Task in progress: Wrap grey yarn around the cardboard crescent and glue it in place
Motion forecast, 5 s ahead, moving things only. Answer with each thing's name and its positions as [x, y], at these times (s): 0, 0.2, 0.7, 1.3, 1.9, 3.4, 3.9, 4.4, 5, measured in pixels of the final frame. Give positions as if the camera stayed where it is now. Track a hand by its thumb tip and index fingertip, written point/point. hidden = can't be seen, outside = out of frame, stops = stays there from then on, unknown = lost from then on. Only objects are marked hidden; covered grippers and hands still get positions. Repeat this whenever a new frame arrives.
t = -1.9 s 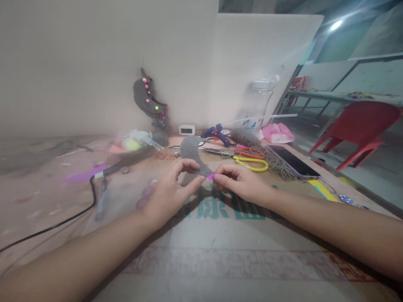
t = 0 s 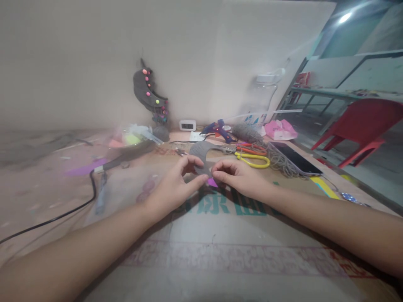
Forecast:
grey yarn-wrapped crescent with purple tip: [200, 156] [201, 156] [202, 157] [196, 154] [193, 151] [179, 161] [186, 155] [186, 156] [180, 152]
left hand: [205, 175]/[202, 167] [205, 175]/[202, 167] [201, 164]/[199, 160] [198, 160]/[197, 168] [195, 158]/[193, 167] [200, 161]/[199, 175] [201, 164]/[196, 177] [201, 163]/[198, 177] [194, 156]/[194, 172]
right hand: [212, 173]/[215, 179] [211, 174]/[211, 178] [208, 181]/[215, 183] [215, 166]/[220, 171] [209, 179]/[211, 181] [213, 174]/[216, 175] [209, 176]/[213, 185] [208, 175]/[215, 189] [216, 159]/[211, 170]

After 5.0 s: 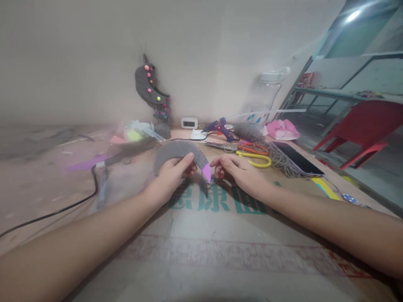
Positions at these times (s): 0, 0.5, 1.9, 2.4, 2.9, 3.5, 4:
grey yarn-wrapped crescent with purple tip: [181, 149] [185, 151] [187, 153] [202, 147] stops
left hand: [196, 153]/[195, 169] [201, 157]/[198, 175] [203, 159]/[198, 177] [213, 176]/[207, 180] [209, 177]/[206, 180] [193, 158]/[195, 170] [205, 168]/[207, 176]
right hand: [217, 157]/[212, 168] [216, 161]/[218, 175] [220, 165]/[213, 171] [214, 165]/[220, 169] stops

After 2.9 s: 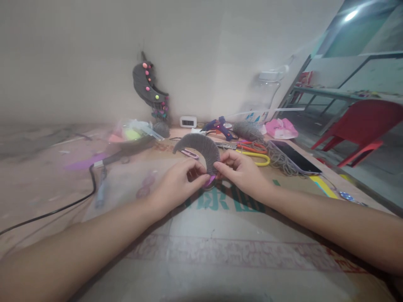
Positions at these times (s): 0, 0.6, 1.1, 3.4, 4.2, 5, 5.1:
grey yarn-wrapped crescent with purple tip: [203, 144] [204, 143] [202, 145] [194, 151] [193, 151] [194, 155] [194, 155]
small thread snips: [190, 154] [190, 154] [190, 154] [198, 127] [216, 180] [214, 182] [214, 182]
left hand: [209, 176]/[205, 179] [192, 157]/[194, 169] [204, 167]/[206, 175] [198, 158]/[196, 173] [202, 164]/[197, 182] [203, 167]/[196, 184] [203, 168]/[196, 185]
right hand: [214, 164]/[220, 167] [214, 163]/[220, 165] [213, 165]/[218, 168] [199, 130]/[197, 131] [222, 180]/[215, 176] [224, 185]/[212, 179] [224, 186]/[213, 179]

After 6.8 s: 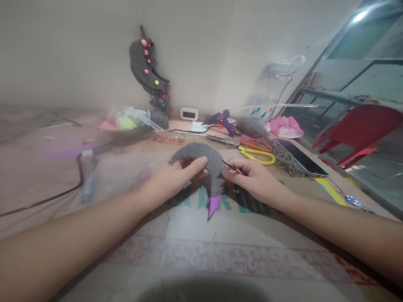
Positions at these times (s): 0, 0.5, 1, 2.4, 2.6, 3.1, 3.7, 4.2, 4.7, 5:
grey yarn-wrapped crescent with purple tip: [204, 153] [204, 152] [205, 152] [207, 168] [204, 172] [205, 172] [204, 174] stops
small thread snips: [232, 168] [232, 168] [235, 164] [232, 171] [230, 160] [226, 167] stops
left hand: [209, 159]/[203, 178] [204, 169]/[203, 172] [213, 167]/[209, 170] [210, 157]/[208, 163] [209, 156]/[207, 163] [209, 158]/[208, 165] [208, 159]/[211, 163] [210, 160]/[209, 164] stops
right hand: [221, 171]/[228, 182] [221, 172]/[230, 183] [222, 169]/[231, 180] [222, 177]/[219, 173] [233, 162]/[223, 157] [231, 172]/[224, 163] [230, 172]/[223, 166] [229, 172]/[223, 168] [231, 172]/[223, 168] [231, 173]/[224, 165]

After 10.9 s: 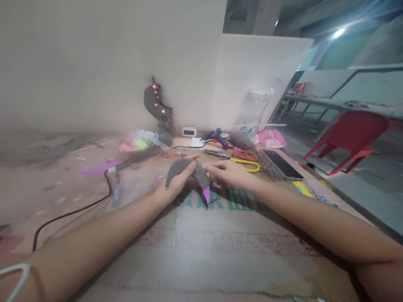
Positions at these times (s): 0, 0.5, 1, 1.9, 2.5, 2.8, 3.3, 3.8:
grey yarn-wrapped crescent with purple tip: [190, 166] [191, 163] [191, 162] [189, 162] [185, 157] stops
blue hot glue gun: [215, 136] [215, 136] [219, 128] [231, 102] [237, 173] [232, 176] [232, 179] [230, 181]
left hand: [196, 163]/[198, 156] [199, 165]/[199, 180] [197, 165]/[195, 179] [195, 163]/[195, 179] [193, 162]/[193, 172] stops

